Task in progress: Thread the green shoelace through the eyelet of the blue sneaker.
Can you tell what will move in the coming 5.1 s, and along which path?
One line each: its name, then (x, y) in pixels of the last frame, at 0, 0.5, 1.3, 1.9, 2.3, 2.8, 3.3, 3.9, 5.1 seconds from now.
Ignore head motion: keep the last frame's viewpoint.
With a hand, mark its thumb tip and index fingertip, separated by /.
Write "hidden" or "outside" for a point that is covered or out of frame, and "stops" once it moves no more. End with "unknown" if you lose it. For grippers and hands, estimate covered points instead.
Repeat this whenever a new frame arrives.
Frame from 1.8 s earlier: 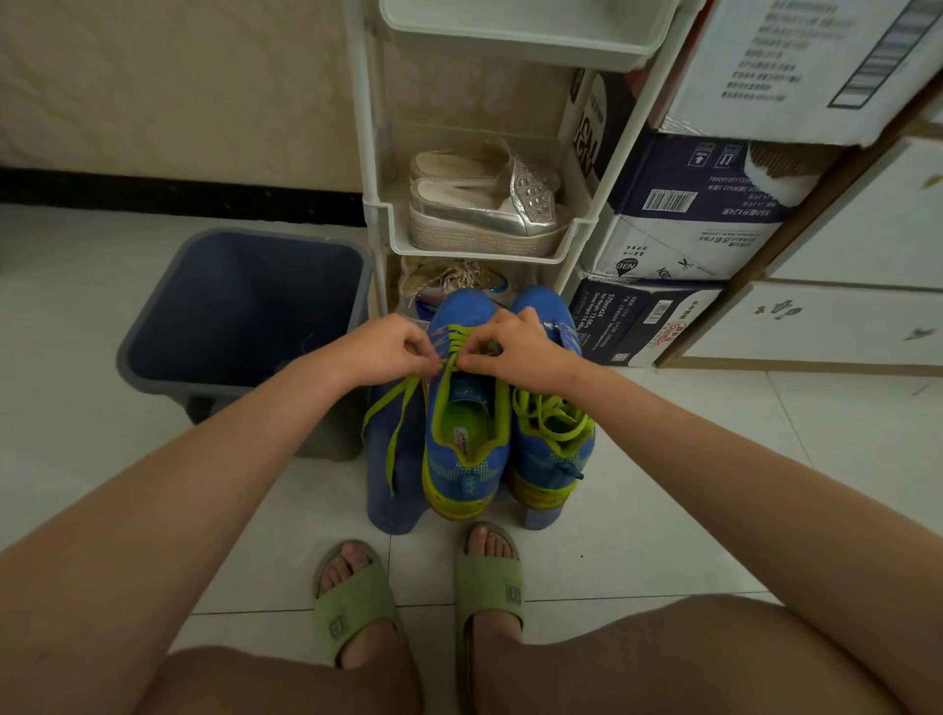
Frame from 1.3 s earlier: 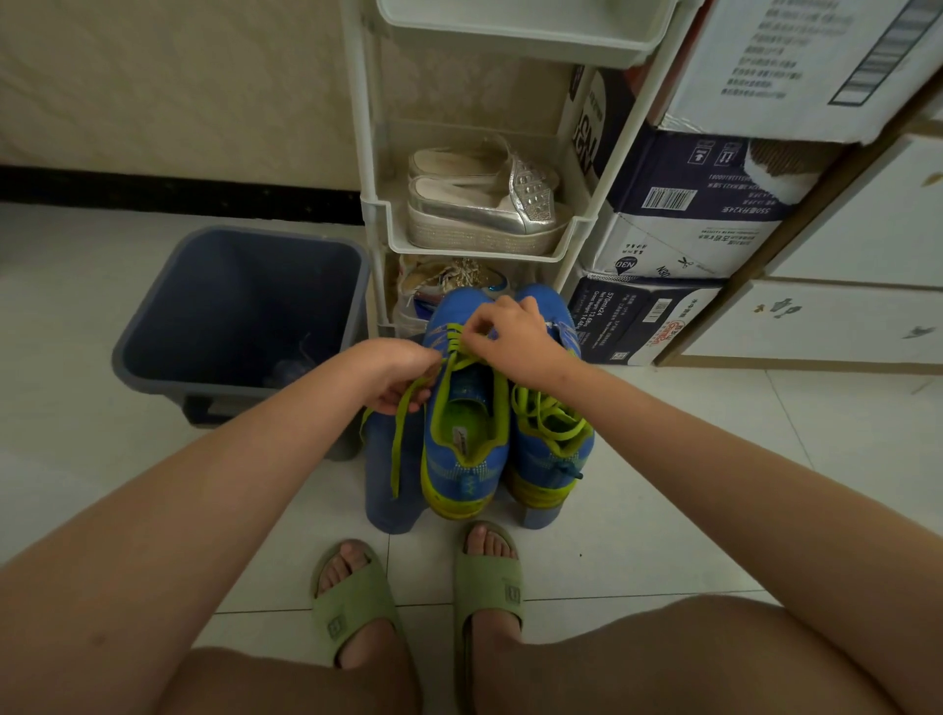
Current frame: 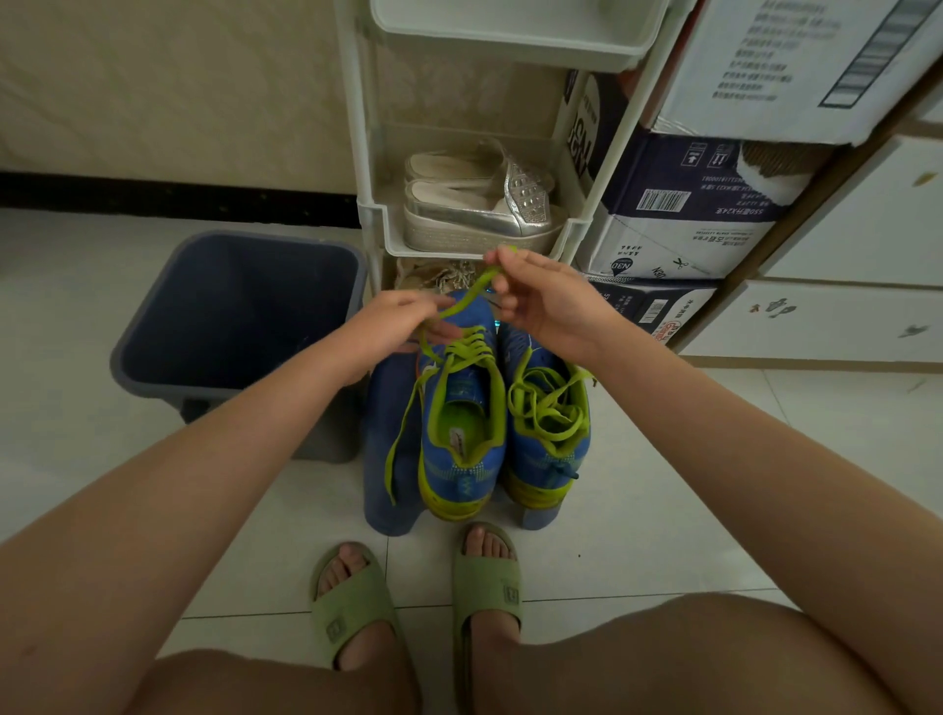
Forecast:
left hand: (442, 312)/(465, 302) (445, 328)/(452, 307) (452, 334)/(416, 331) (454, 306)/(438, 308) (437, 300)/(427, 288) (449, 278)/(475, 290) (438, 314)/(448, 305) (434, 291)/(472, 272) (451, 241)/(483, 269)
right hand: (499, 252)/(484, 261) (506, 257)/(486, 253) (476, 287)/(470, 293) (460, 326)/(437, 328) (434, 325)/(434, 333) (471, 269)/(451, 294) (516, 217)/(499, 225) (526, 226)/(508, 246) (474, 273)/(462, 276)

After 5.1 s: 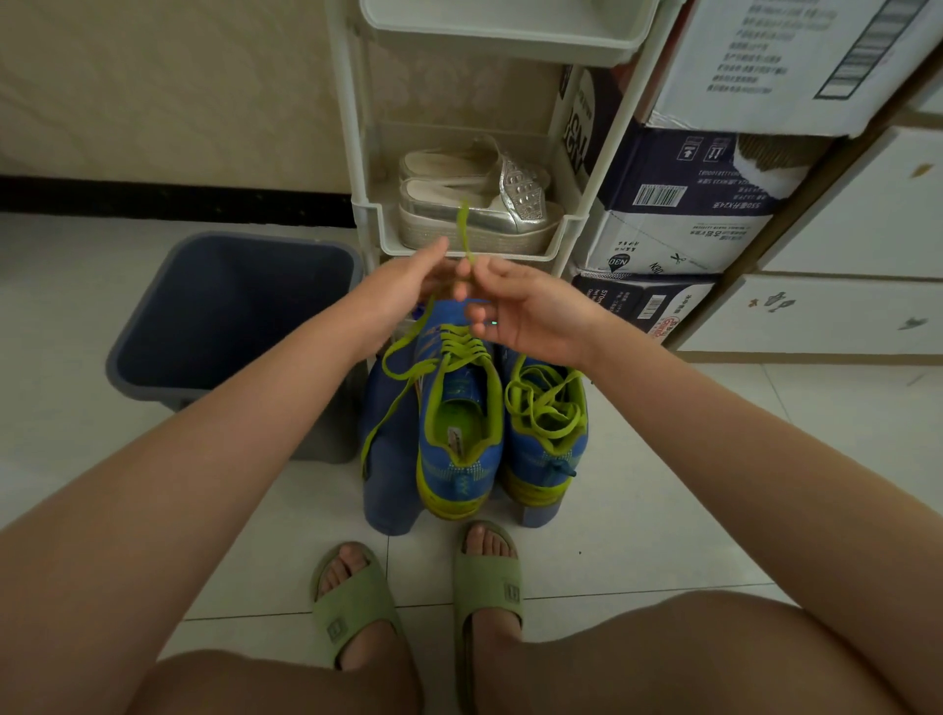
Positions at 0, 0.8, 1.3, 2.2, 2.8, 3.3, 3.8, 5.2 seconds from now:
green shoelace: (451, 343) (466, 345) (474, 343) (477, 340) (482, 342) (462, 352) stops
left hand: (445, 239)/(478, 267) (459, 331)/(463, 348) (475, 361)/(477, 362) (489, 365)/(487, 366) (486, 362)/(481, 352) (403, 360)/(409, 366) (432, 318)/(438, 339) (435, 355)/(424, 371)
right hand: (469, 271)/(457, 274) (470, 360)/(508, 364) (494, 361)/(511, 359) (500, 366)/(514, 363) (496, 366)/(501, 372) (585, 234)/(568, 247) (508, 350)/(514, 361) (500, 359)/(499, 363)

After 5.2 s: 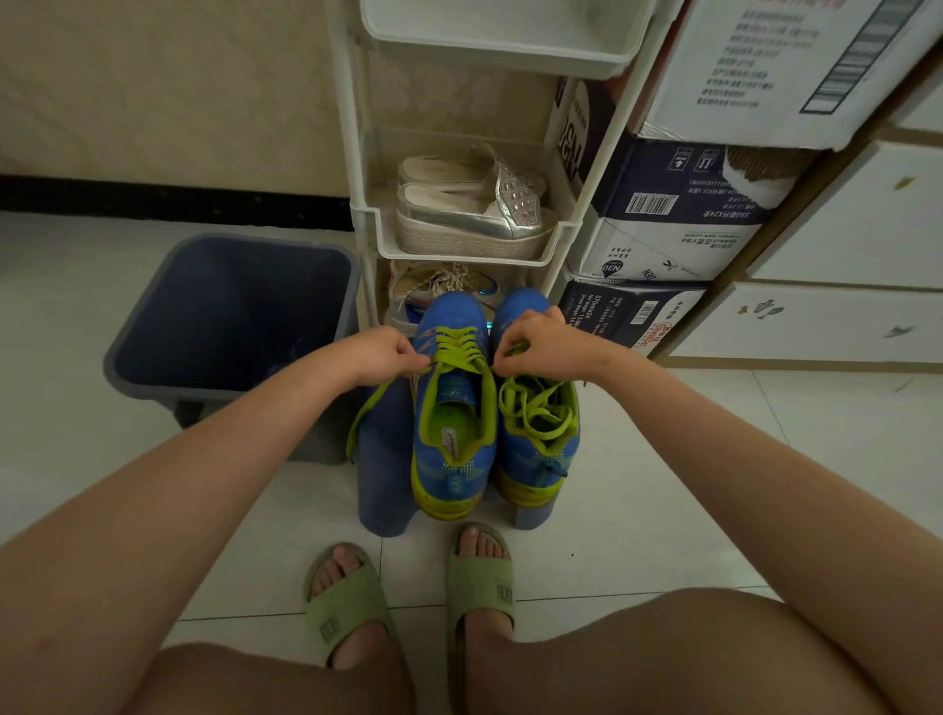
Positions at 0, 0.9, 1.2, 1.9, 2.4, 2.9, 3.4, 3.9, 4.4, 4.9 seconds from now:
green shoelace: (455, 352) (458, 349) (457, 348) (467, 330) stops
left hand: (431, 357)/(419, 373) (448, 336)/(458, 332) (428, 307)/(430, 335) (524, 369)/(526, 360) (524, 355)/(510, 352) (523, 334)/(527, 320) (526, 337)/(538, 327) stops
right hand: (494, 361)/(493, 366) (417, 271)/(419, 291) (408, 254)/(406, 274) (556, 345)/(589, 403) (577, 321)/(574, 326) (568, 332)/(566, 339) (562, 325)/(559, 331) (564, 332)/(559, 341) (561, 329)/(557, 340) (568, 332)/(561, 344)

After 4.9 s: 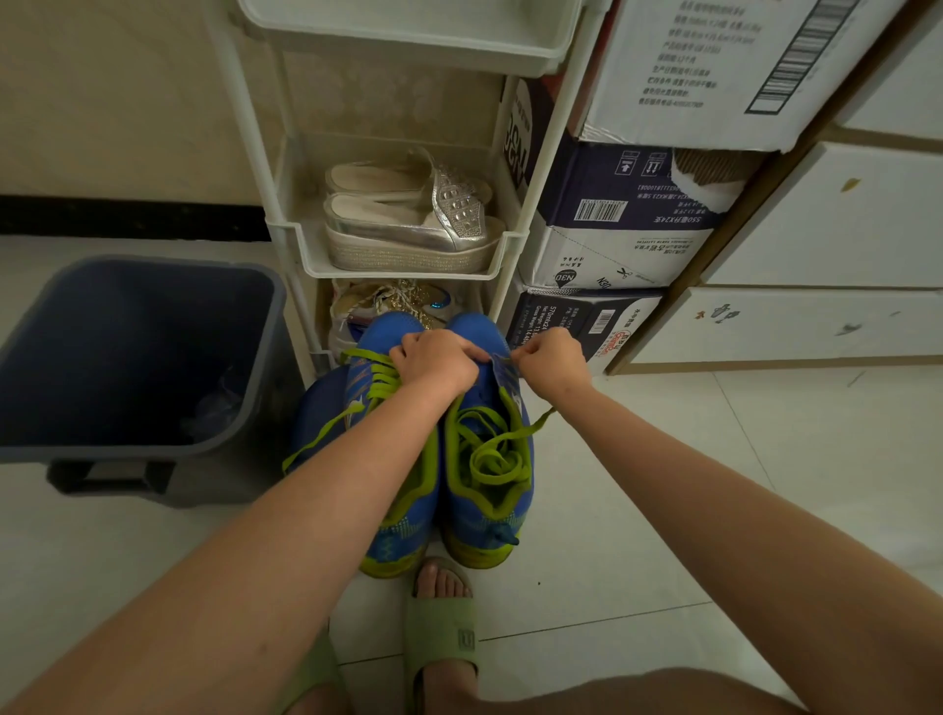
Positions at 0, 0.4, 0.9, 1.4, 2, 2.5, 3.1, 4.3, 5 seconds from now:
left hand: (473, 361)/(489, 346) (492, 351)/(462, 350) (484, 355)/(470, 348) (480, 348)/(471, 348) (475, 345)/(465, 348) (437, 332)/(444, 334) (471, 358)/(451, 341) (462, 359)/(449, 353) (459, 355)/(458, 353)
right hand: (519, 351)/(512, 365) (513, 352)/(510, 367) (507, 350)/(503, 363) (505, 359)/(504, 363) (506, 353)/(499, 358) (479, 355)/(472, 352) (473, 351)/(478, 345) (474, 363)/(472, 357) (464, 361)/(466, 344)

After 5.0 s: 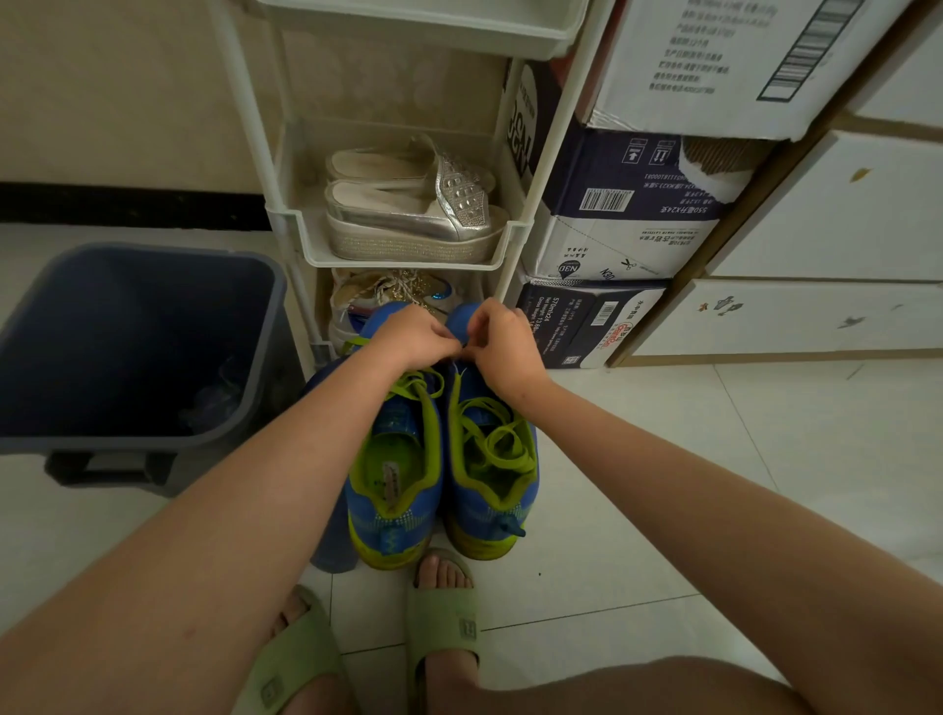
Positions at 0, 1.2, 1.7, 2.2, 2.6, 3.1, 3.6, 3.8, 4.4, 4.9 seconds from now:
green shoelace: (495, 432) (496, 432) (495, 421) (494, 411) (495, 413) stops
right hand: (468, 352)/(470, 335) (473, 347)/(467, 349) (491, 350)/(503, 357) (515, 359)/(509, 363) (507, 344)/(503, 354) (477, 360)/(500, 349) (490, 359)/(503, 369) (490, 352)/(501, 369) (507, 332)/(514, 341) (495, 342)/(507, 363)

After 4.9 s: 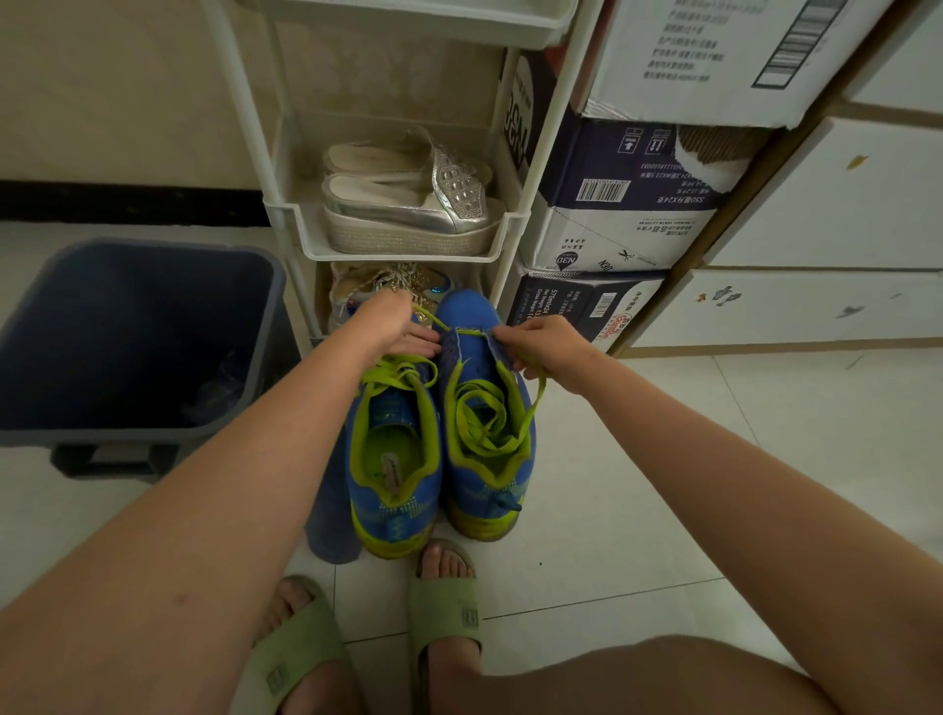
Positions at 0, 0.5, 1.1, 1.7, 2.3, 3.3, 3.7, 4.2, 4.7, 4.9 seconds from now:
left hand: (409, 303)/(404, 314) (437, 324)/(434, 333) (415, 305)/(428, 295) (444, 326)/(445, 325) (424, 330)/(418, 322) (426, 320)/(428, 334) (431, 302)/(433, 321) (439, 320)/(431, 335) (419, 309)/(427, 334) (411, 302)/(430, 339)

